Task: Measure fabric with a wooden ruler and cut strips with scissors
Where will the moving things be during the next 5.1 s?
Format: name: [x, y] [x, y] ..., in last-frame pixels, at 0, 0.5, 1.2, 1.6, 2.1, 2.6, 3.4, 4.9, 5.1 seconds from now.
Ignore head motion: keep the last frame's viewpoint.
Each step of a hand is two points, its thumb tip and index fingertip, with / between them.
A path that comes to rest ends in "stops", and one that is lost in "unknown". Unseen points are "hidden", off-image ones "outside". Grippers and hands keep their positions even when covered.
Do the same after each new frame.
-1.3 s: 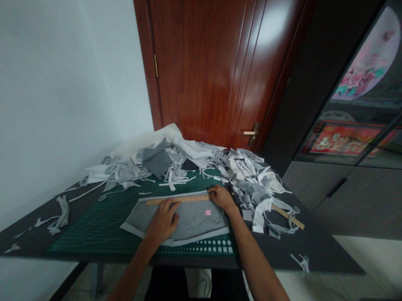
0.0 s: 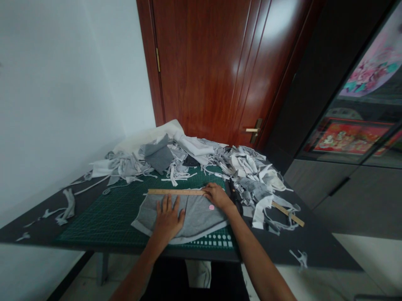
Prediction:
wooden ruler: [178, 192] [182, 197] [185, 195] [187, 192] [187, 192] [187, 192] [187, 191] [189, 189] [189, 189]
pink tailor's chalk: [212, 207] [212, 207] [212, 207] [212, 207] [212, 207] [212, 207] [212, 207] [195, 201] [203, 190]
grey fabric panel with white edges: [182, 216] [183, 221] [184, 216] [184, 212] [179, 210] [175, 209] [164, 211] stops
left hand: [181, 210]/[178, 197] [179, 213]/[173, 202] [173, 206]/[176, 196] [187, 198]/[197, 196] [188, 198]/[199, 193] [186, 199]/[195, 192] [183, 196]/[192, 195] [190, 191]/[194, 193] [190, 191]/[194, 193]
right hand: [205, 195]/[201, 191] [211, 197]/[205, 195] [212, 197]/[206, 193] [212, 196]/[206, 192] [221, 196]/[216, 192] [217, 195]/[216, 192] [217, 195]/[217, 193] [196, 205]/[196, 205] [204, 190]/[204, 192]

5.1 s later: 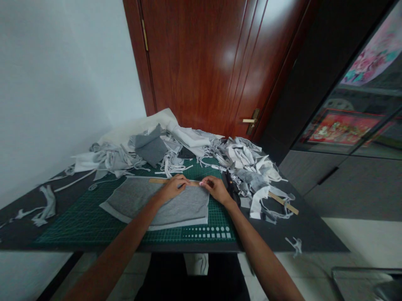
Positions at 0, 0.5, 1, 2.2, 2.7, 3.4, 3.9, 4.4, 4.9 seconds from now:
pink tailor's chalk: [201, 184] [182, 185] [183, 185] [192, 186] [196, 185] [204, 186] [208, 186] [207, 186] [196, 187]
right hand: [200, 183]/[200, 185] [187, 185]/[187, 186] [189, 186]/[187, 186] [193, 186]/[192, 185] [198, 186]/[197, 187] [205, 187]/[204, 187] [209, 187]/[208, 187] [209, 186]/[208, 187] [199, 186]/[198, 187]

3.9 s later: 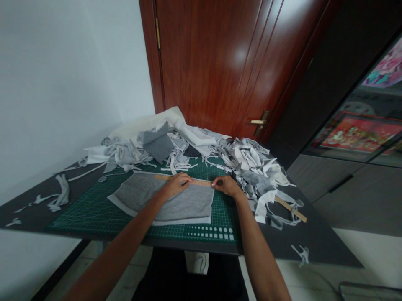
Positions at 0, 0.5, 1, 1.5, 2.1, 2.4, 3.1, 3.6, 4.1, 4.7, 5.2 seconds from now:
pink tailor's chalk: [213, 185] [212, 185] [203, 184] [210, 184] [219, 184] [208, 181] [200, 182] [185, 182] [191, 176] [201, 169] [183, 181]
left hand: [189, 183]/[193, 183] [189, 182]/[193, 183] [189, 183]/[193, 183] [189, 182]/[193, 183] [190, 183]/[192, 184] [190, 183]/[194, 184] [187, 183]/[193, 180] [180, 180]/[190, 174] [181, 182]/[181, 181] stops
right hand: [213, 186]/[213, 186] [213, 185]/[212, 186] [203, 185]/[202, 185] [211, 186]/[210, 186] [219, 184]/[218, 185] [209, 179]/[209, 181] [200, 183]/[199, 184] [184, 183]/[184, 184] [190, 175]/[192, 177] [201, 167]/[198, 171] [183, 182]/[183, 183]

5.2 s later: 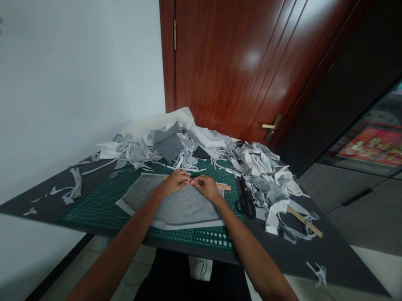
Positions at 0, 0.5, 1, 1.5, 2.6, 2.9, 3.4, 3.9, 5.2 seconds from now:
pink tailor's chalk: [192, 182] [191, 182] [203, 185] [214, 185] [197, 183] [208, 185] [212, 179] [200, 182] [176, 181]
left hand: [189, 181]/[190, 183] [189, 182]/[190, 183] [188, 181]/[190, 183] [188, 181]/[189, 183] [189, 181]/[191, 182] [189, 181]/[191, 181] [188, 181]/[190, 182] [186, 182]/[188, 182] [174, 180]/[178, 181]
right hand: [192, 183]/[191, 184] [193, 184]/[191, 183] [204, 185]/[203, 185] [215, 187]/[214, 186] [198, 184]/[196, 184] [209, 185]/[207, 185] [211, 179]/[211, 181] [199, 180]/[200, 183] [177, 182]/[176, 181]

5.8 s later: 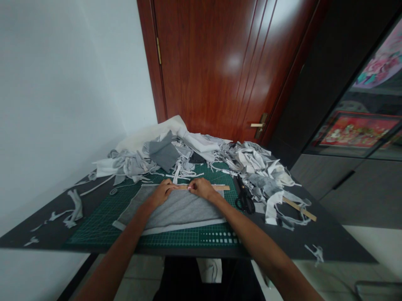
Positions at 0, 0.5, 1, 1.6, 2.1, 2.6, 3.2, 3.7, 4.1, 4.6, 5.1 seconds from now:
pink tailor's chalk: [189, 188] [203, 188] [178, 187] [184, 189] [206, 188] [183, 187] [200, 189] [177, 185] [169, 188] [168, 189] [191, 189]
left hand: [173, 188]/[178, 189] [173, 187]/[178, 190] [174, 188]/[179, 185] [174, 189]/[178, 191] [173, 187]/[178, 190] [174, 189]/[177, 190] [174, 188]/[178, 190] [166, 188]/[175, 183] [168, 187]/[173, 184] [168, 187]/[170, 188] [166, 187]/[171, 189]
right hand: [190, 189]/[188, 189] [204, 189]/[202, 190] [179, 187]/[178, 188] [186, 190]/[184, 190] [208, 189]/[206, 190] [183, 187]/[182, 187] [201, 189]/[198, 190] [176, 187]/[176, 188] [169, 189]/[169, 188] [169, 190]/[168, 189] [193, 189]/[191, 189]

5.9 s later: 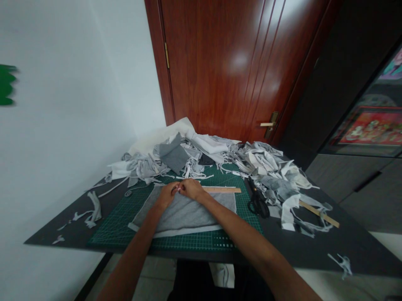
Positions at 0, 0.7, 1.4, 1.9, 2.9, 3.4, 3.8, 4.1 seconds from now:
pink tailor's chalk: [179, 190] [186, 188] [200, 190] [178, 189] [179, 190] [190, 187] [189, 189] [188, 190]
left hand: [179, 188]/[182, 187] [179, 188]/[183, 187] [180, 187]/[184, 188] [179, 188]/[182, 189] [175, 188]/[178, 188] [177, 187]/[180, 185] [184, 190]/[184, 187] [188, 191]/[190, 188]
right hand: [180, 190]/[178, 190] [186, 189]/[186, 189] [201, 192]/[199, 192] [179, 190]/[178, 189] [179, 191]/[178, 190] [188, 187]/[188, 188] [191, 183]/[188, 180] [198, 185]/[191, 182]

